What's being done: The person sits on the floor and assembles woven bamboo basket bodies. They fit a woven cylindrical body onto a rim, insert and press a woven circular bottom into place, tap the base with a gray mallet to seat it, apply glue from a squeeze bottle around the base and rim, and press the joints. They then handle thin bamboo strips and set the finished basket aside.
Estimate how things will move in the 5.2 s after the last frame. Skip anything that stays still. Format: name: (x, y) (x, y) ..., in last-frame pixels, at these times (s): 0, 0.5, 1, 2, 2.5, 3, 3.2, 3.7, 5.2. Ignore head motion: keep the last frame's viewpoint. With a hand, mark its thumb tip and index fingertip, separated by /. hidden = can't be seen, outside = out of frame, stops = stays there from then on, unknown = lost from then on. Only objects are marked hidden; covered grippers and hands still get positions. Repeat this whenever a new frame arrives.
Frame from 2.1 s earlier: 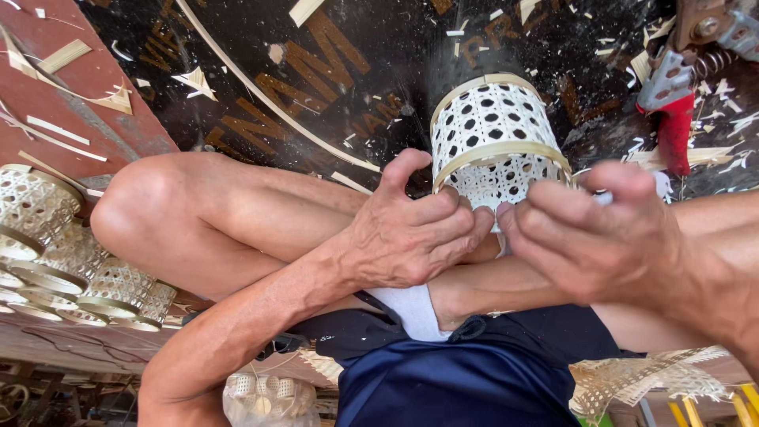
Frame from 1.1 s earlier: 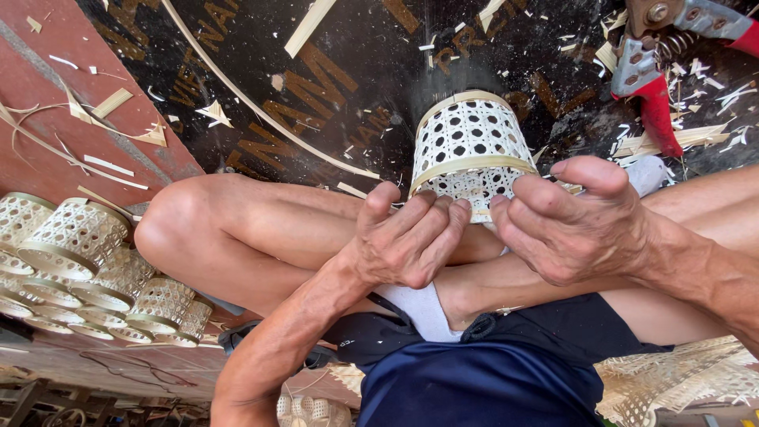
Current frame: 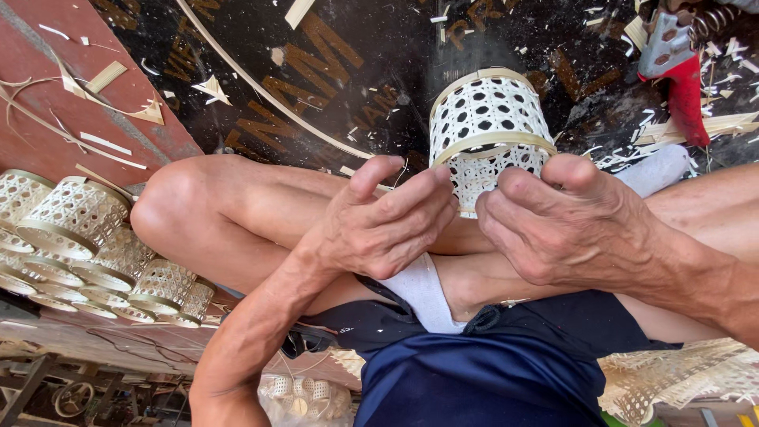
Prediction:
woven cylindrical bamboo basket body: (491, 136) (465, 168) (476, 178) (451, 94) (482, 68) (487, 96) (490, 86) (487, 72) (464, 81)
left hand: (427, 217)/(449, 198) (430, 219)/(445, 204) (459, 171)/(450, 144) (433, 125)/(400, 68) (428, 104)/(416, 46) (456, 95)/(413, 26) (497, 42)/(465, 26) (506, 8)/(459, 16) (411, 106)/(412, 53)
right hand: (511, 230)/(510, 215) (517, 224)/(517, 211) (506, 126)/(526, 140) (554, 29)/(555, 24) unknown

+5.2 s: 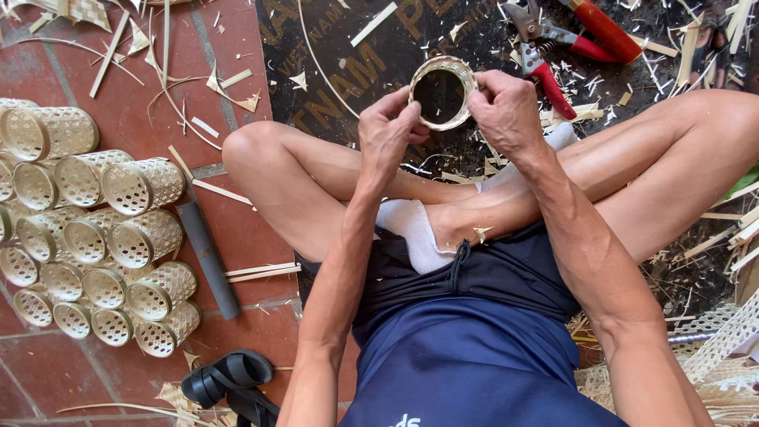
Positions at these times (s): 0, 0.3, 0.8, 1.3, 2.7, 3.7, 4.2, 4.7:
woven cylindrical bamboo basket body: (442, 94) (442, 92) (447, 100) (449, 103) (447, 161) (452, 150) (441, 121) (438, 110)
left hand: (414, 103)/(415, 82) (431, 70)/(425, 50) (444, 72)/(447, 56) (441, 74)/(440, 59) (427, 181)/(418, 177) (430, 159)/(423, 140) (414, 120)/(410, 107) (400, 118)/(395, 101)
right hand: (471, 87)/(465, 80) (463, 69)/(460, 63) (459, 68)/(452, 60) (462, 69)/(453, 59) (470, 169)/(486, 156) (473, 136)/(482, 132) (541, 22)/(547, 25) outside

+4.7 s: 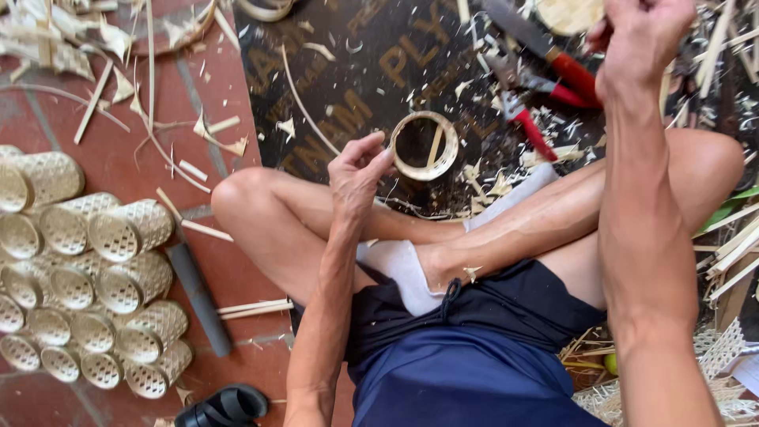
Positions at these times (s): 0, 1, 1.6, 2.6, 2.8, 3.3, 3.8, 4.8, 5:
woven cylindrical bamboo basket body: (425, 146) (427, 134) (425, 134) (422, 131) (420, 132) (421, 135) (426, 138) (424, 151) (424, 148)
round woven bamboo bottom disc: (572, 12) (427, 136) (425, 134) (422, 131) (420, 132) (421, 135) (426, 138) (424, 151) (424, 148)
left hand: (388, 154)/(382, 137) (395, 147)/(392, 125) (416, 158)/(390, 118) (416, 144)/(389, 107) (411, 150)/(389, 112) (412, 148)/(389, 112) (411, 143)/(401, 99) (404, 176)/(396, 125) (412, 176)/(398, 126)
right hand: outside/(603, 3) (449, 143)/(455, 124) (430, 132)/(439, 104) (421, 128)/(429, 102) (415, 139)/(430, 97) (427, 127)/(434, 99) (427, 138)/(444, 99) (413, 155)/(442, 117) (410, 153)/(444, 112)

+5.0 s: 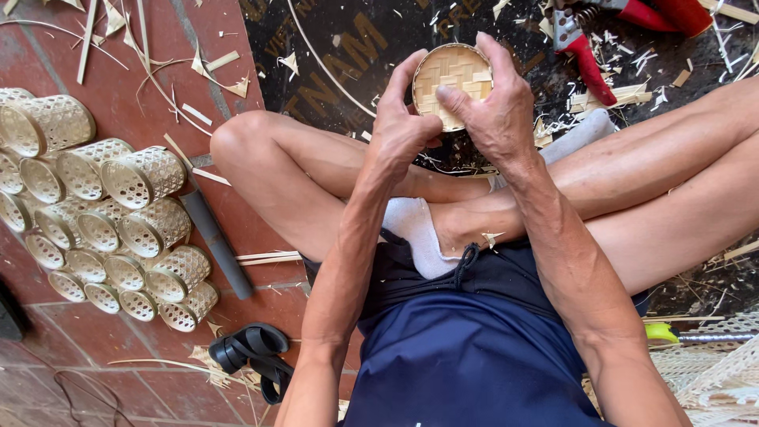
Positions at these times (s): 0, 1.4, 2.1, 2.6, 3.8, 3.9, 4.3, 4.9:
woven cylindrical bamboo basket body: (453, 87) (440, 72) (444, 82) (436, 80) (445, 68) (445, 70) (445, 70) (441, 76)
round woven bamboo bottom disc: (453, 87) (440, 75) (445, 86) (438, 82) (427, 79) (425, 79) (443, 73) (442, 78)
left hand: (437, 121)/(424, 59) (404, 67)/(401, 42) (414, 96)/(410, 63) (406, 95)/(401, 95) (405, 94)/(403, 66) (406, 92)/(405, 64) (417, 92)/(408, 68) (408, 92)/(403, 65)
right hand: (436, 93)/(481, 39) (480, 37)/(482, 21) (478, 65)/(478, 50) (464, 77)/(467, 63) (474, 83)/(470, 59) (468, 86)/(468, 59) (475, 65)/(478, 42) (462, 50)/(460, 28)

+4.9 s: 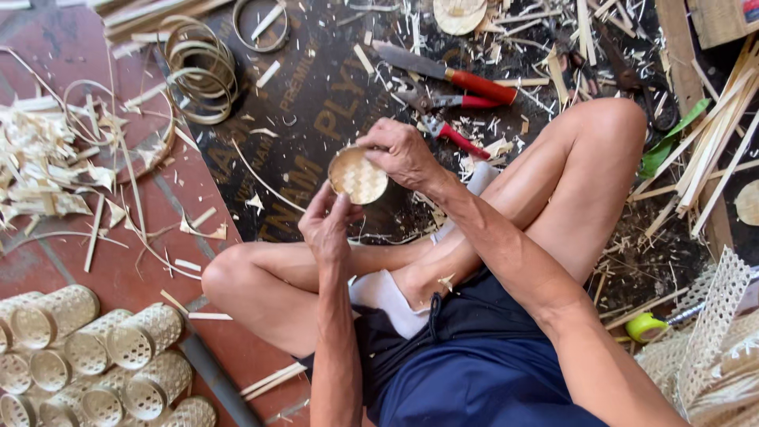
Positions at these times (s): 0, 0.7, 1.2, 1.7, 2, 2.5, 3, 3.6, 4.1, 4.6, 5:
woven cylindrical bamboo basket body: (359, 174) (361, 168) (354, 158) (354, 158) (354, 158) (354, 158) (354, 158) (362, 165) (363, 163) (363, 172) (367, 171)
round woven bamboo bottom disc: (358, 176) (358, 169) (352, 159) (352, 159) (352, 159) (352, 159) (352, 159) (360, 166) (361, 163) (361, 172) (366, 172)
long thin curved bamboo strip: (263, 184) (263, 184) (263, 184) (263, 184) (262, 156) (349, 197) (374, 222) (334, 144) (337, 139) (339, 144) (341, 146)
left hand: (343, 193)/(335, 177) (334, 175)/(336, 166) (298, 202)/(299, 193) (197, 326)/(192, 322) (276, 302)/(273, 295) (289, 247)/(290, 234) (274, 250)/(277, 234) (367, 213)/(365, 202) (366, 191)/(364, 184) (366, 200)/(363, 195) (366, 202)/(357, 200)
right hand: (370, 155)/(363, 143) (380, 159)/(379, 151) (518, 142)/(515, 128) unknown

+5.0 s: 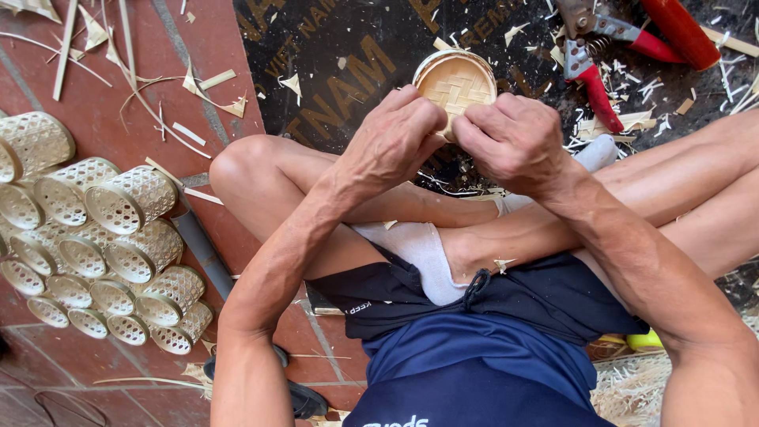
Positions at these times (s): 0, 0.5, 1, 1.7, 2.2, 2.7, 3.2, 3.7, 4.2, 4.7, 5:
woven cylindrical bamboo basket body: (455, 93) (459, 97) (452, 124) (452, 112) (454, 107) (452, 107) (451, 106) (450, 112) (455, 108) (453, 84) (455, 69)
round woven bamboo bottom disc: (457, 96) (461, 103) (455, 131) (452, 116) (455, 111) (452, 111) (450, 110) (450, 118) (454, 112) (453, 89) (454, 73)
long thin curved bamboo strip: (457, 57) (455, 61) (447, 98) (440, 85) (440, 80) (444, 80) (449, 80) (451, 85) (445, 82) (433, 65) (434, 51)
left hand: (443, 140)/(433, 133) (440, 152)/(437, 145) (434, 181)/(437, 168) (426, 170)/(433, 155) (430, 163)/(434, 150) (429, 162)/(434, 153) (426, 161)/(432, 155) (426, 165)/(433, 158) (429, 161)/(434, 153) (425, 135)/(424, 132) (429, 126)/(429, 123)
right hand: (462, 135)/(458, 122) (479, 138)/(481, 138) (465, 173)/(472, 170) (460, 158)/(460, 157) (462, 157)/(458, 151) (463, 155)/(462, 154) (458, 161)/(459, 157) (459, 168)/(464, 164) (466, 162)/(462, 156) (452, 143)/(458, 138) (443, 132)/(455, 123)

